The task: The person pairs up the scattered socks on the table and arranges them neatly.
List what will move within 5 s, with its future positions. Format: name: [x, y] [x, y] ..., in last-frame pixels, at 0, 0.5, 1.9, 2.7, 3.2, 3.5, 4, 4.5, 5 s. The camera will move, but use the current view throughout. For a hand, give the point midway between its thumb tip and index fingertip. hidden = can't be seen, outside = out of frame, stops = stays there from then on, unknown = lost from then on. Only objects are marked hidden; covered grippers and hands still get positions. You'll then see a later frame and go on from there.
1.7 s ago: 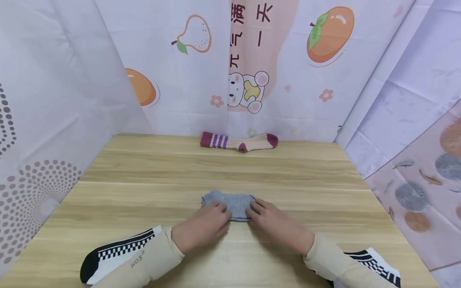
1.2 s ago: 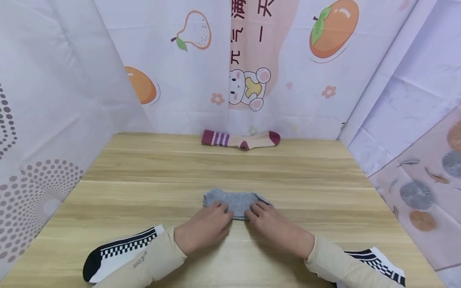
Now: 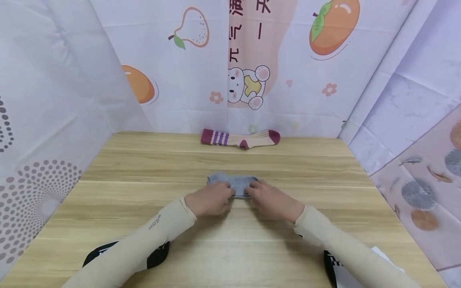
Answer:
gray sock pair: [239, 186] [240, 167] [243, 155] stops
black and white checkered sock: [143, 258] [143, 258] [143, 258] [143, 258] [143, 258] [126, 259] [137, 256] [156, 242] [174, 233]
left hand: [229, 203] [233, 182] [212, 173] [136, 227] [93, 259] [92, 266] [103, 264] [123, 251] [144, 238]
right hand: [248, 198] [249, 176] [230, 172] [179, 228] [163, 240] [161, 240] [175, 237] [195, 223] [216, 218]

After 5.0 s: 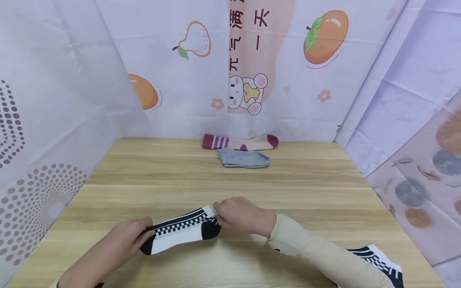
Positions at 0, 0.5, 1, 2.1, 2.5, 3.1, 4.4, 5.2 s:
black and white checkered sock: [180, 231] [209, 219] [240, 212] [255, 211] [269, 208] stops
black and white checkered sock: [372, 262] [372, 262] [372, 262] [372, 262] [372, 262] [372, 262] [382, 267] [373, 255]
left hand: [149, 238] [178, 223] [208, 214] [225, 214] [237, 213] [273, 227] [332, 267] [317, 254]
right hand: [218, 218] [243, 213] [269, 211] [279, 214] [305, 217] [347, 232] [386, 266] [388, 259]

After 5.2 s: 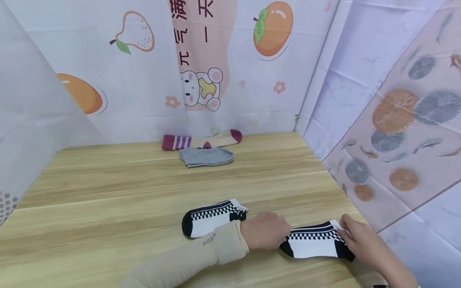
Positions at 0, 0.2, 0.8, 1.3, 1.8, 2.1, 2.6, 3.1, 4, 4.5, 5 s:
black and white checkered sock: [316, 242] [311, 240] [290, 232] [276, 228] [251, 225] [228, 223] [197, 222] [196, 222] [195, 219] [194, 215] [196, 207]
left hand: [280, 241] [276, 239] [259, 230] [245, 225] [224, 222] [209, 222] [182, 222] [182, 223] [201, 240] [200, 234] [199, 227]
right hand: [342, 234] [338, 231] [322, 222] [307, 216] [287, 212] [271, 207] [244, 204] [239, 205] [227, 229] [227, 222] [225, 216]

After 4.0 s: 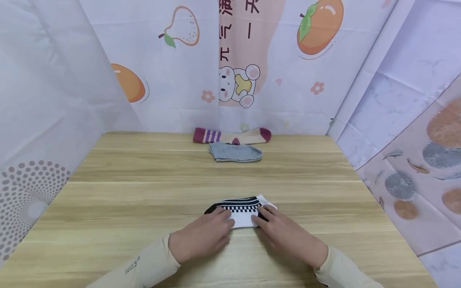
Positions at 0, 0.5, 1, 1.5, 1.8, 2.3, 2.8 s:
black and white checkered sock: [241, 212] [240, 206] [240, 201] [239, 195] [239, 188] [239, 176] hidden
left hand: [227, 233] [226, 227] [226, 221] [227, 212] [228, 205] [228, 188] unknown
right hand: [253, 226] [253, 219] [252, 214] [251, 205] [250, 197] [248, 184] unknown

